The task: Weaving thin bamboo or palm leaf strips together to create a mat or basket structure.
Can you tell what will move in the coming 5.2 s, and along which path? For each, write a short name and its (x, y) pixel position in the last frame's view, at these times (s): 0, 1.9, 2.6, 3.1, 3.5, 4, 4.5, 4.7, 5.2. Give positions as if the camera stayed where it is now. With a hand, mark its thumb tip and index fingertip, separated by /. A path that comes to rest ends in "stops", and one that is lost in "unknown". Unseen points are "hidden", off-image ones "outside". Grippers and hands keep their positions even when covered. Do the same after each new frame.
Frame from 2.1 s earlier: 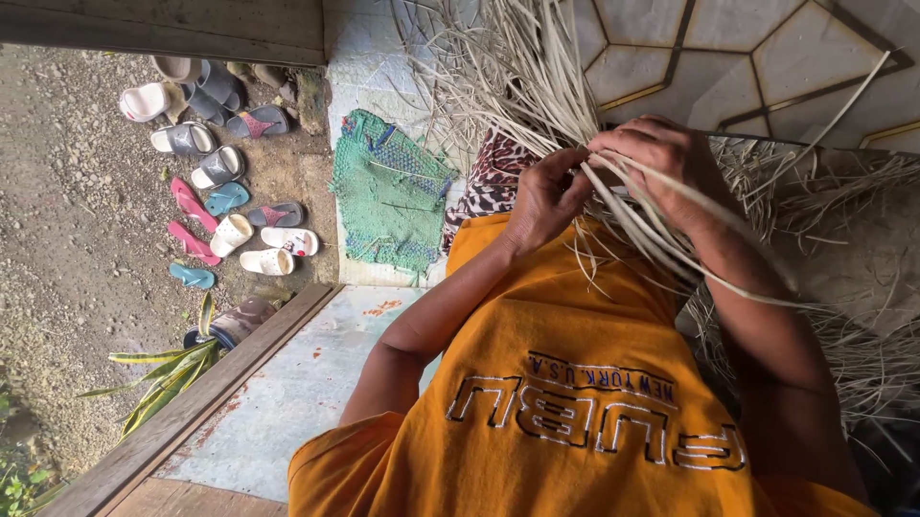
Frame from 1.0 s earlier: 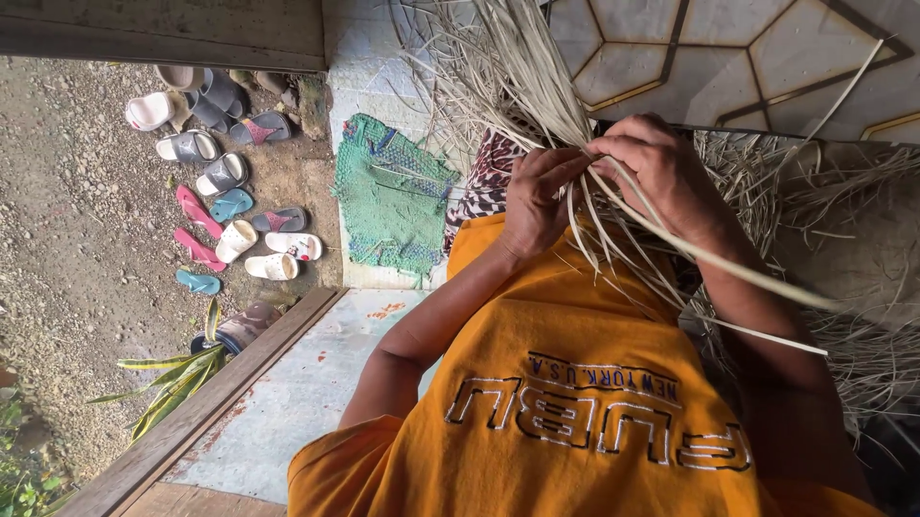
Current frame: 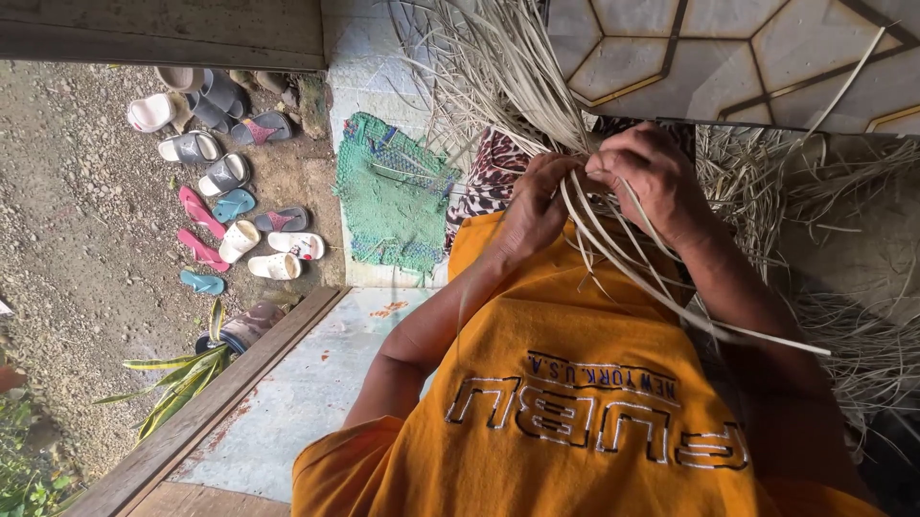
partly woven palm-leaf piece with long loose strips: (572, 138) (586, 123) (590, 127) (590, 136) (630, 119) (653, 122) outside outside (758, 14)
left hand: (580, 176)/(590, 175) (599, 105)/(596, 119) (611, 129)/(595, 141) (567, 98)/(573, 115) (449, 110)/(464, 129) (553, 89)/(570, 82) outside outside (615, 135)/(634, 121)

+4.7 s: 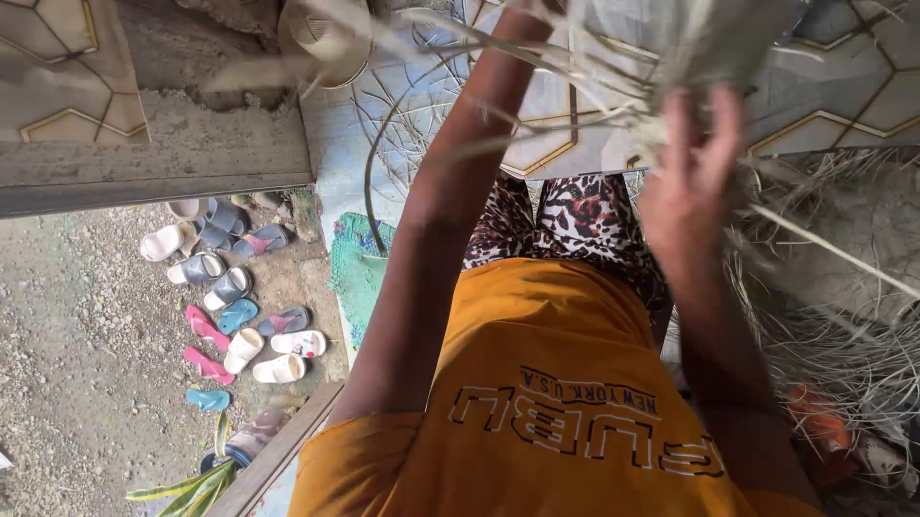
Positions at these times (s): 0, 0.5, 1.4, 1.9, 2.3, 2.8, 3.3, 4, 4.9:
partly woven palm-leaf piece with long loose strips: (704, 50) (642, 73) (646, 89) (649, 84) (643, 93) (631, 91) (605, 107) (606, 112) (632, 125)
left hand: (529, 69)/(542, 53) (553, 176)/(565, 163) (572, 141)/(576, 134) (591, 139)/(581, 128) (606, 135)/(605, 119) (588, 141)/(586, 147) (587, 157)/(587, 163) (583, 155)/(593, 156) (601, 171)/(611, 168)
right hand: (675, 133)/(684, 87) (618, 144)/(632, 96) (610, 154)/(628, 113) (630, 148)/(656, 106) (637, 155)/(657, 113) (629, 146)/(654, 110) (621, 142)/(602, 138) (600, 173)/(601, 174) (672, 178)/(647, 142)

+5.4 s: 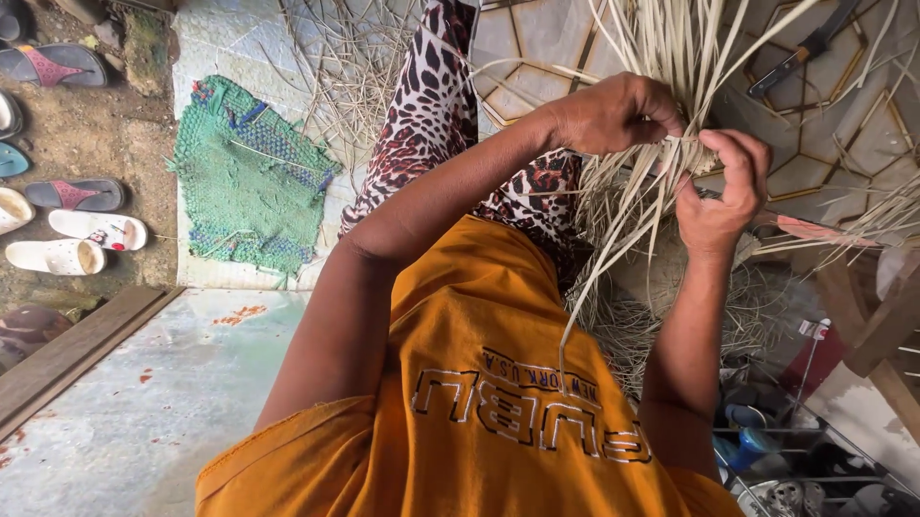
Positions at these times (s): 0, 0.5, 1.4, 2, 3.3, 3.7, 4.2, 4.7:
partly woven palm-leaf piece with long loose strips: (687, 122) (682, 120) (655, 108) (654, 109) (659, 122) (659, 121) (662, 127) (669, 134)
left hand: (655, 138)/(673, 145) (655, 140)/(656, 148) (622, 151)/(629, 156) (624, 148)/(619, 153) (601, 156)/(596, 164) (627, 165)/(618, 175) (618, 173)/(627, 173) (624, 161)/(632, 159)
right hand: (685, 169)/(704, 132) (687, 164)/(704, 131) (646, 142)/(645, 138) (638, 138)/(637, 140) (607, 163)/(605, 162) (640, 147)/(635, 147) (634, 162)/(643, 159) (628, 169)/(632, 170)

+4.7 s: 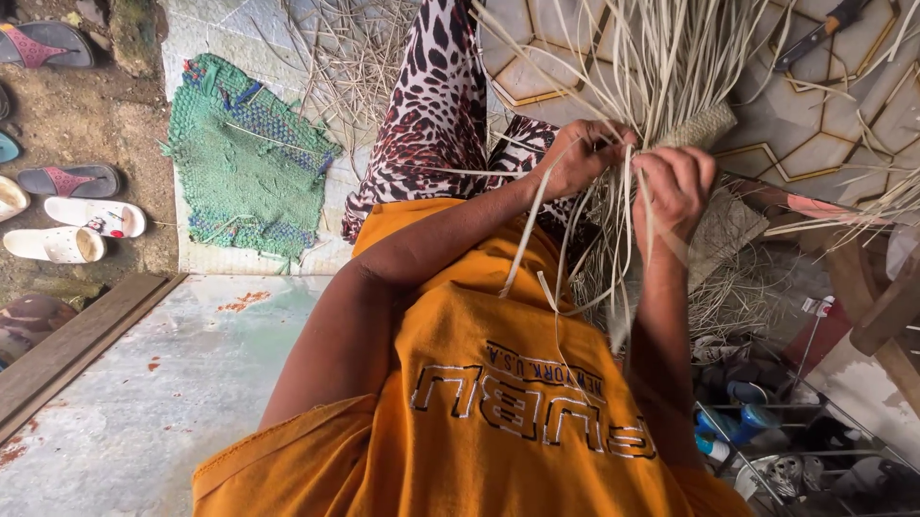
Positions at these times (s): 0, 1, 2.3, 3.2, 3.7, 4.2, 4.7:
partly woven palm-leaf piece with long loose strips: (673, 124) (665, 114) (653, 70) (673, 65) (663, 75) (666, 78) (668, 81)
left hand: (625, 152)/(634, 150) (621, 164)/(618, 170) (644, 109)/(649, 99) (647, 112)/(645, 104) (635, 87)/(616, 93) outside (590, 146)/(589, 137)
right hand: (630, 160)/(633, 161) (637, 133)/(635, 137) (645, 138)/(669, 124) (572, 137)/(698, 73) (610, 142)/(690, 96) (613, 140)/(670, 97) (622, 133)/(675, 94)

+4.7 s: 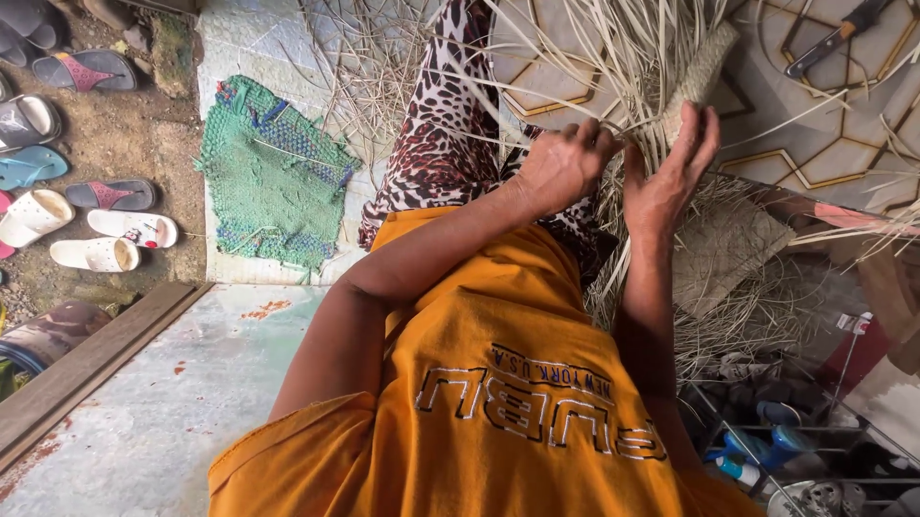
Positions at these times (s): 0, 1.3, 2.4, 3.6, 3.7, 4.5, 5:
partly woven palm-leaf piece with long loose strips: (678, 86) (693, 83) (682, 74) (683, 74) (684, 72) (670, 70) (667, 71)
left hand: (601, 151)/(600, 142) (648, 106)/(663, 91) (643, 107)/(647, 98) (637, 118)/(637, 116) (639, 118)/(639, 116) (638, 113)/(644, 104) (635, 107)/(641, 97)
right hand: (634, 138)/(686, 99) (673, 121)/(729, 87) (662, 124)/(682, 87) (685, 98)/(667, 103) (688, 96)/(671, 96) (690, 125)/(657, 93) (644, 122)/(645, 127)

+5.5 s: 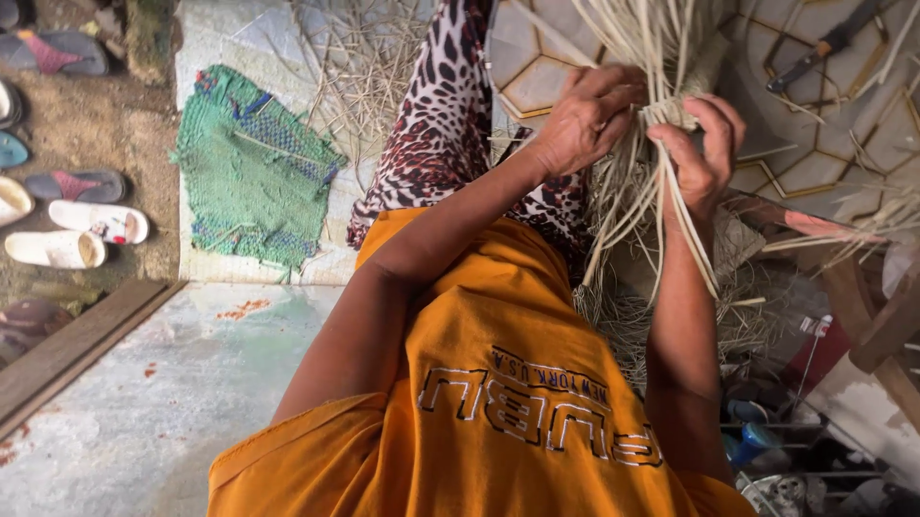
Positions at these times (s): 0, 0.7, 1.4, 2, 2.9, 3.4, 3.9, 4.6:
partly woven palm-leaf piece with long loose strips: (676, 78) (677, 82) (671, 86) (668, 90) (676, 92) (678, 97) (685, 97) (680, 113)
left hand: (631, 114)/(646, 98) (642, 121)/(649, 115) (636, 116)/(632, 129) (633, 132)/(638, 135) (632, 136)/(640, 128) (636, 131)/(633, 143) (633, 141)/(628, 155) (640, 133)/(631, 136)
right hand: (651, 128)/(649, 129) (657, 109)/(653, 107) (656, 126)/(646, 131) (638, 125)/(648, 124) (647, 128)/(655, 131) (646, 123)/(642, 123) (653, 120)/(664, 124) (608, 186)/(615, 183)

